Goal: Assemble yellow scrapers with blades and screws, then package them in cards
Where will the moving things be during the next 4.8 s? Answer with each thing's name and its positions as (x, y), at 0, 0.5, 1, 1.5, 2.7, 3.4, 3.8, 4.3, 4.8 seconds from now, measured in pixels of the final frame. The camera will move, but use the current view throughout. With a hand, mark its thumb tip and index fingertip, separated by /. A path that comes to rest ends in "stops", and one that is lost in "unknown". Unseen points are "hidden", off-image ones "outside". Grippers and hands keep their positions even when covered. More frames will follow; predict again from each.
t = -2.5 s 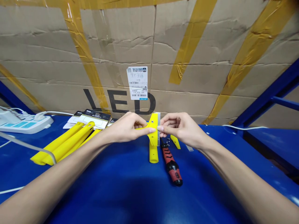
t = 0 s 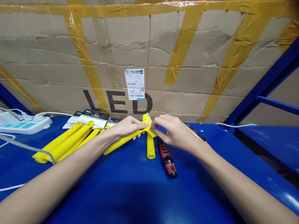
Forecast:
yellow scraper with blade: (131, 136) (129, 134) (134, 136) (144, 131) (144, 134) (141, 134) (138, 132) (136, 130) (135, 131)
left hand: (155, 127)/(143, 135) (152, 124)/(143, 132) (153, 129)/(141, 136) (150, 138)/(159, 126) (157, 128)/(160, 118) (150, 129)/(157, 123) (148, 126)/(153, 118) (146, 125)/(151, 117) (146, 125)/(151, 117)
right hand: (155, 128)/(154, 131) (160, 131)/(153, 134) (154, 119)/(155, 123) (155, 127)/(160, 127) (180, 129)/(178, 128) (185, 138)/(179, 133) (174, 135)/(171, 133) (168, 133)/(168, 133) (160, 126)/(165, 125)

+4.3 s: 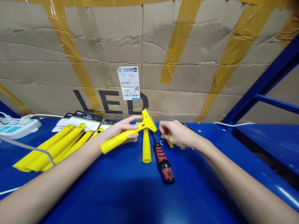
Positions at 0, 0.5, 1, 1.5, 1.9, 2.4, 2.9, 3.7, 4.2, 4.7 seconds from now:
yellow scraper with blade: (130, 133) (129, 134) (129, 130) (128, 129) (129, 130) (129, 131) (129, 133) (131, 140) stops
left hand: (140, 127)/(146, 118) (140, 128)/(146, 118) (139, 124)/(144, 114) (137, 124)/(141, 113) (138, 125)/(142, 115) (139, 126)/(144, 116) (140, 128)/(144, 118) (145, 136)/(151, 127) stops
right hand: (165, 135)/(165, 135) (155, 127)/(161, 127) (161, 131)/(166, 129) (163, 140)/(162, 142) (166, 140)/(161, 140) (169, 140)/(160, 139) (163, 134)/(161, 129) (155, 124)/(157, 117) (153, 126)/(153, 117) (153, 126)/(154, 119)

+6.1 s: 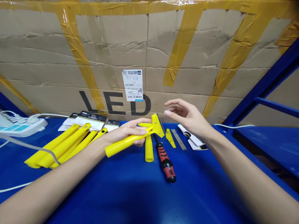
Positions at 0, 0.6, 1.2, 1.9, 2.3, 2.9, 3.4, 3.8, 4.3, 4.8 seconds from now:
yellow scraper with blade: (135, 138) (126, 144) (127, 148) (127, 150) (126, 150) (128, 150) (127, 152) (127, 150) (130, 155) (129, 155)
red and black screwdriver: (164, 157) (166, 163) (183, 134) (189, 137) (188, 137) (181, 136) (180, 135) (179, 135) (181, 137) (179, 134)
left hand: (149, 132)/(155, 123) (136, 133)/(138, 122) (138, 136)/(138, 125) (141, 137)/(139, 127) (139, 137)/(138, 126) (140, 138)/(137, 127) (140, 138)/(135, 127) (140, 135)/(135, 124) (145, 137)/(138, 127) (145, 138)/(137, 128)
right hand: (165, 113)/(165, 107) (155, 157)/(165, 152) (183, 132)/(183, 130) (188, 138)/(189, 135) (187, 138)/(189, 135) (188, 137)/(186, 128) (186, 137)/(186, 133) (190, 130)/(189, 134) (191, 129)/(190, 133) (188, 133)/(186, 129)

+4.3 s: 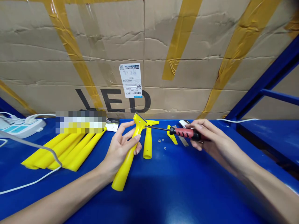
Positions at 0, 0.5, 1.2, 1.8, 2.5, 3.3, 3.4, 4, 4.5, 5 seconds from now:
yellow scraper with blade: (129, 153) (129, 154) (128, 154) (129, 155) (130, 156) (130, 158) (131, 160) (130, 157) stops
right hand: (193, 125)/(192, 128) (191, 128)/(188, 124) (191, 131)/(189, 127) (195, 128)/(193, 124) (194, 127)/(193, 126) (196, 123)/(194, 129) (200, 119)/(198, 129) (195, 124)/(193, 129) (192, 125)/(189, 130) (186, 127)/(187, 132)

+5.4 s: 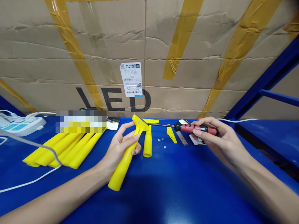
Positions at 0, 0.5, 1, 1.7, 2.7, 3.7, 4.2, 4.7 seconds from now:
red and black screwdriver: (187, 128) (185, 129) (187, 129) (182, 129) (182, 128) (181, 129) (183, 127) (185, 129)
left hand: (143, 134)/(138, 124) (145, 137)/(140, 128) (147, 138)/(141, 127) stops
right hand: (194, 130)/(196, 126) (192, 132)/(194, 127) (198, 123)/(198, 122) (202, 120)/(195, 126) (198, 122)/(197, 124) (197, 124)/(196, 125) (197, 129)/(198, 123) (200, 121)/(196, 128)

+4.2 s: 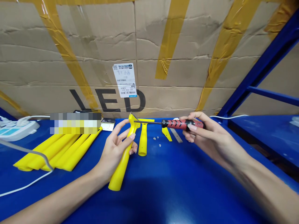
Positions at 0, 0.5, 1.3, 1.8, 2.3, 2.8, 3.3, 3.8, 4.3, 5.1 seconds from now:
yellow scraper with blade: (125, 154) (126, 154) (127, 161) (123, 157) (124, 157) (125, 154) (124, 143) (125, 144) (134, 147) (145, 124)
red and black screwdriver: (175, 124) (177, 126) (180, 127) (172, 125) (173, 125) (176, 127) (179, 126) (176, 141) (174, 147) (174, 147)
black and white packaging card: (178, 119) (178, 119) (178, 119) (178, 119) (178, 119) (178, 119) (178, 119) (178, 119) (178, 119) (188, 117)
left hand: (142, 134)/(133, 120) (140, 135)/(133, 120) (140, 138)/(136, 128) (137, 136)/(132, 127) (138, 135)/(132, 126) (139, 134)/(134, 124) (135, 125)/(128, 112) (136, 125)/(126, 114) (150, 130)/(142, 119) (140, 115)/(130, 107)
right hand: (187, 125)/(189, 119) (190, 117)/(187, 124) (195, 114)/(188, 124) (187, 124)/(184, 120) (184, 123)/(181, 122) (182, 127)/(179, 123) (185, 118)/(182, 124) (171, 141)/(170, 138) (180, 130)/(177, 126) (189, 120)/(193, 126)

